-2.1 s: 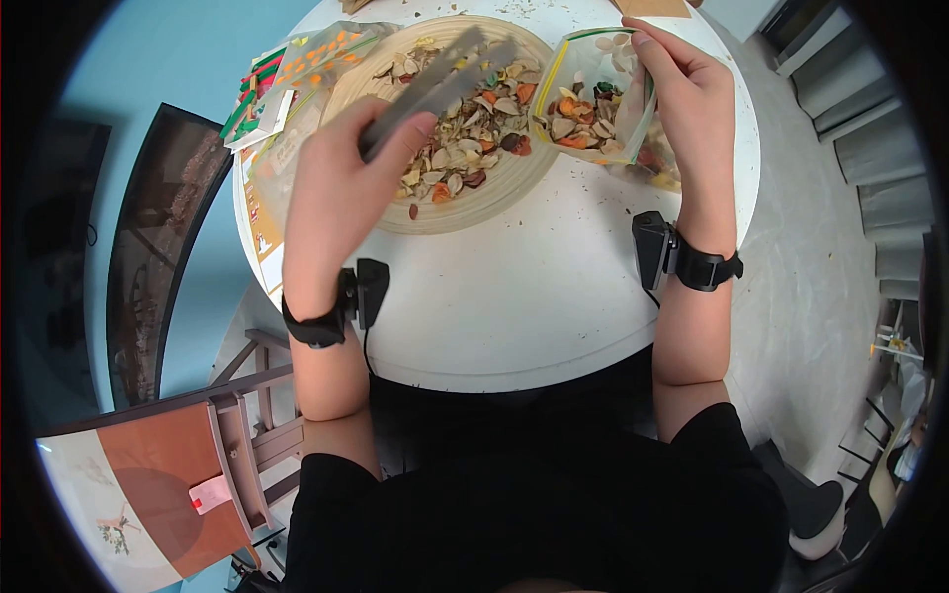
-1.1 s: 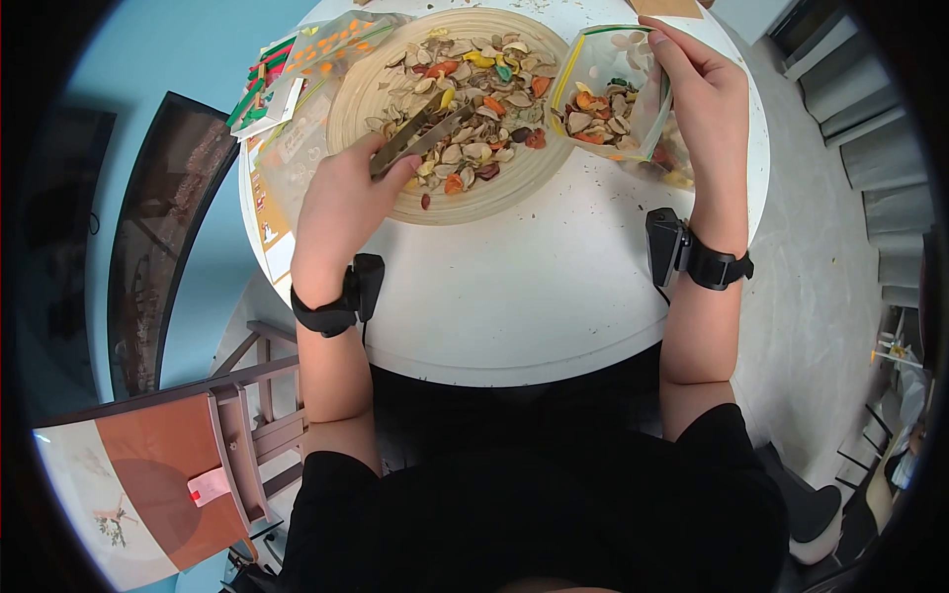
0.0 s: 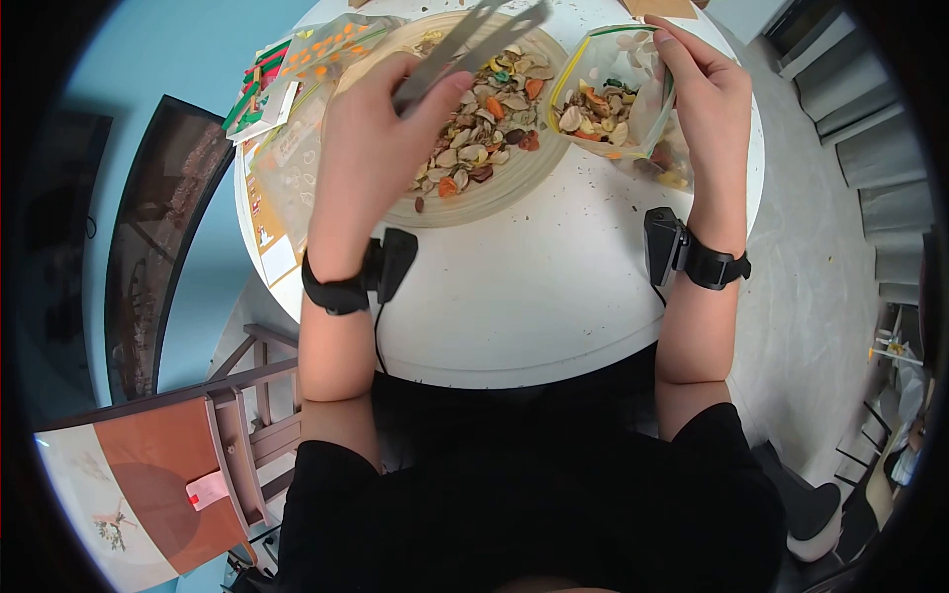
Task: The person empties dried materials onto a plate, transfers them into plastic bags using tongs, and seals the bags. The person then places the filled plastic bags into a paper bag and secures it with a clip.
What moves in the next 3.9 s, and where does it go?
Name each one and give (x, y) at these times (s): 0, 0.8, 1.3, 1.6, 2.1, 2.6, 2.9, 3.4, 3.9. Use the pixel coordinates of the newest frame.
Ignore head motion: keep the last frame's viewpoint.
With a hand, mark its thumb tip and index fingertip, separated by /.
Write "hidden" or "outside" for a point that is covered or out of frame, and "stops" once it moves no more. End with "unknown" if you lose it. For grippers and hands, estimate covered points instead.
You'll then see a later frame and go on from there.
metal tongs: (466, 50) (399, 59) (348, 145) (406, 142) (424, 122) (501, 90) (487, 109) (440, 130) (439, 94)
left hand: (469, 84)/(438, 87) (403, 76)/(363, 87) (344, 168)/(322, 198) (403, 166)/(370, 177) (416, 142)/(385, 155) (487, 123)/(449, 128) (480, 137)/(436, 139) (436, 151)/(404, 157) (428, 127)/(403, 142)

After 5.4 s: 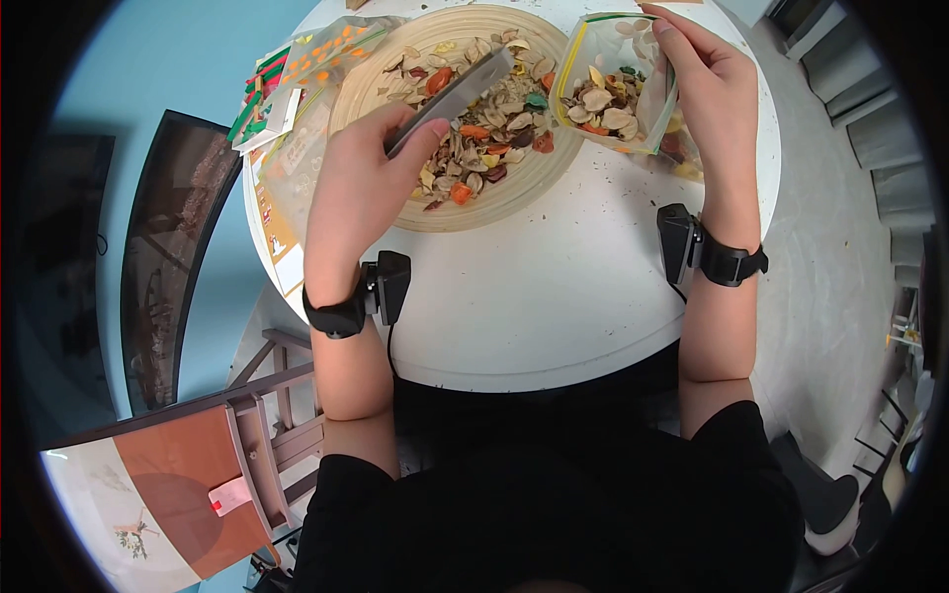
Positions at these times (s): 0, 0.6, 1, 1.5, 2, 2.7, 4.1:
metal tongs: (449, 101) (456, 44) (477, 86) (493, 100) (447, 119) (463, 124) (448, 117)
left hand: (442, 128)/(418, 146) (456, 69)/(417, 84) (477, 103)/(440, 106) (494, 122)/(453, 126) (445, 137)/(407, 138) (463, 146)/(427, 148) (445, 141)/(418, 144)
right hand: (661, 22)/(648, 13) (682, 20)/(663, 9) stops

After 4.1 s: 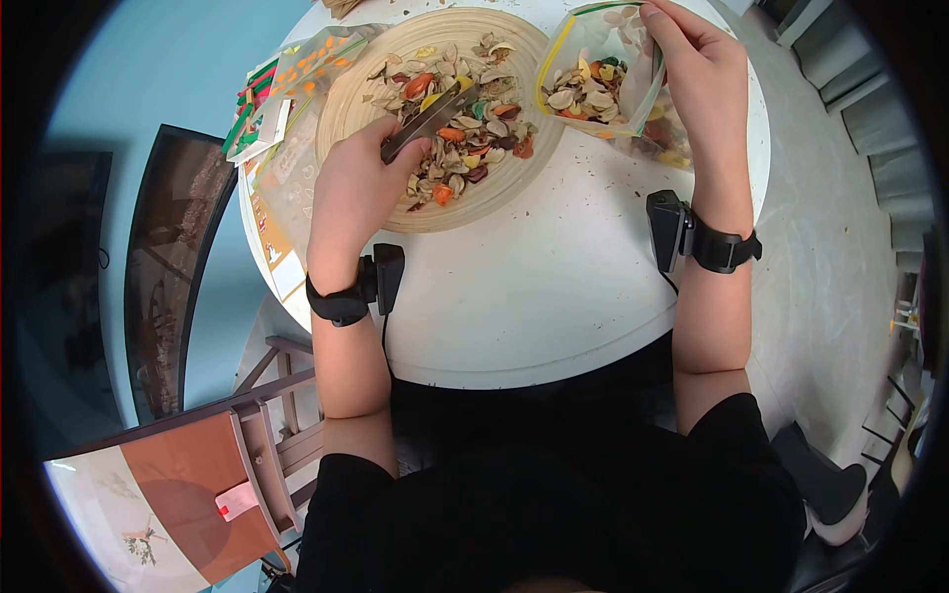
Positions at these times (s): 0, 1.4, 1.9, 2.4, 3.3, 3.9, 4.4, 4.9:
metal tongs: (427, 120) (383, 134) (404, 132) (394, 128) (369, 73) (408, 148) (402, 116) (421, 83)
clear zip bag with yellow-green seal: (611, 83) (678, 96) (650, 100) (685, 63) (668, 83) (634, 97) (627, 98) (635, 100)
left hand: (425, 144)/(400, 148) (377, 156)/(351, 169) (402, 148)/(375, 163) (391, 146)/(370, 165) (369, 119)/(352, 138) (401, 174)/(379, 181) (393, 147)/(374, 156) (417, 120)/(395, 133)
right hand: (648, 6)/outside (722, 31)/(718, 25) (672, 58)/(670, 34) outside (740, 1)/outside (677, 4)/(661, 8) (655, 4)/(644, 3) (686, 1)/(667, 5)

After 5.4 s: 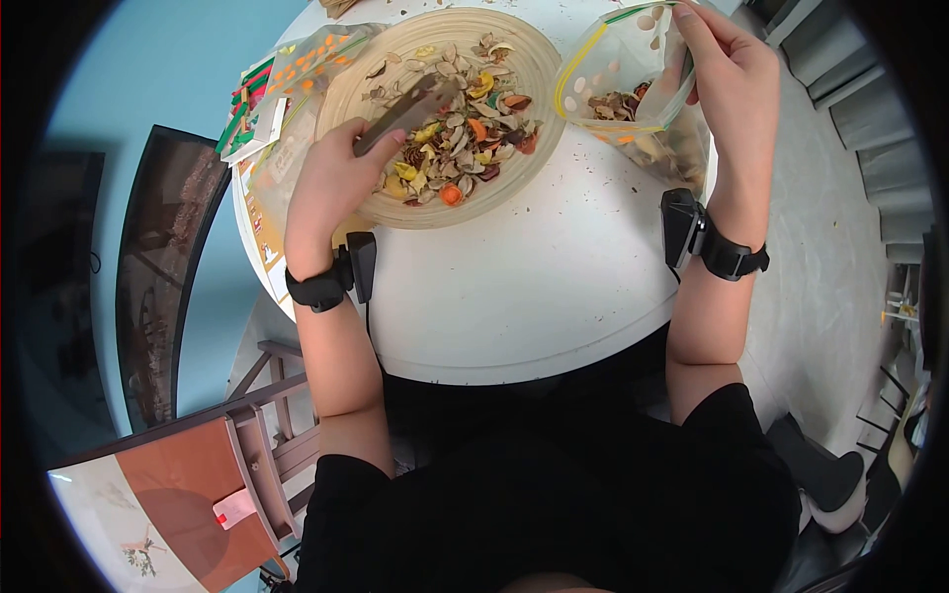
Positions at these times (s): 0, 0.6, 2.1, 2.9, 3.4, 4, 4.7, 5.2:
metal tongs: (405, 114) (404, 91) (437, 96) (399, 99) (438, 107) (504, 78) (407, 172) (440, 126)
left hand: (401, 132)/(372, 150) (398, 121)/(377, 132) (430, 123)/(405, 130) (390, 136)/(367, 150) (433, 130)/(405, 130) (488, 113)/(456, 113) (400, 213)/(366, 205) (439, 152)/(403, 152)

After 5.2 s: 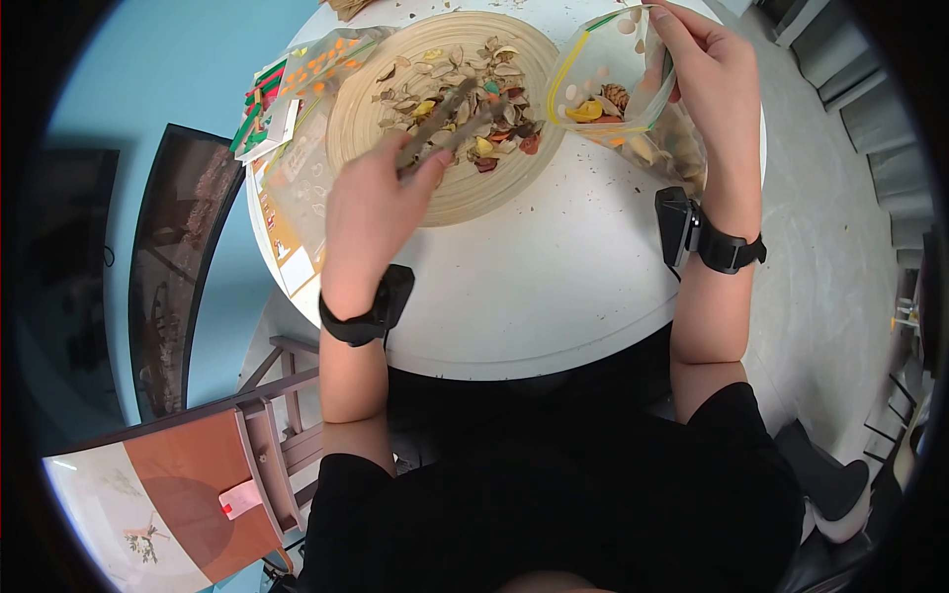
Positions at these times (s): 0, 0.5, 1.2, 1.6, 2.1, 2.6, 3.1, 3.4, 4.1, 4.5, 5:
metal tongs: (445, 127) (434, 146) (427, 95) (427, 67) (406, 138) (453, 128) (430, 92) (503, 90) (460, 122) (447, 102) (438, 83)
left hand: (444, 153)/(410, 153) (433, 169)/(402, 169) (422, 123)/(395, 136) (429, 106)/(402, 126) (408, 156)/(376, 164) (451, 150)/(417, 151) (420, 126)/(402, 139) (493, 125)/(465, 132) (455, 148)/(426, 142) (443, 131)/(421, 142) (438, 122)/(411, 136)

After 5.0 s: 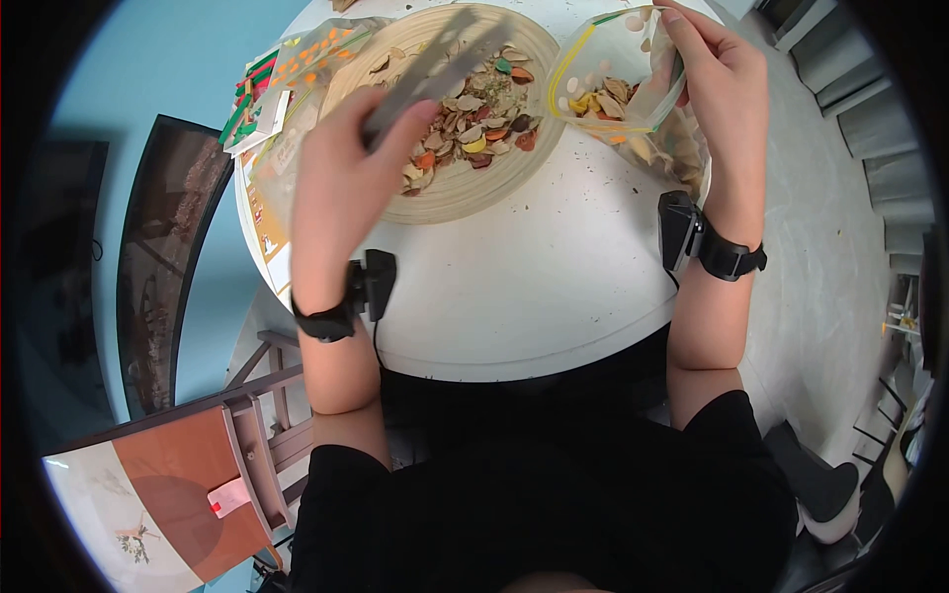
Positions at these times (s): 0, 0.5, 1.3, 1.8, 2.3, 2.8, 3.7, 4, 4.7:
metal tongs: (434, 74) (420, 138) (491, 103) (387, 122) (399, 111) (410, 98) (367, 150) (367, 156) (414, 89)
left hand: (433, 115)/(404, 129) (418, 155)/(389, 167) (478, 139)/(446, 144) (379, 142)/(352, 164) (390, 136)/(366, 144) (403, 132)/(374, 145) (354, 173)/(328, 183) (364, 178)/(337, 193) (403, 117)/(386, 129)
right hand: (674, 12)/(658, 7) (666, 11)/(647, 8) (668, 8)/(645, 10) (670, 9)/(647, 7) (664, 8)/(643, 5) (661, 15)/(645, 4) (657, 14)/(641, 3) (661, 16)/(645, 5) (655, 11)/(635, 12)

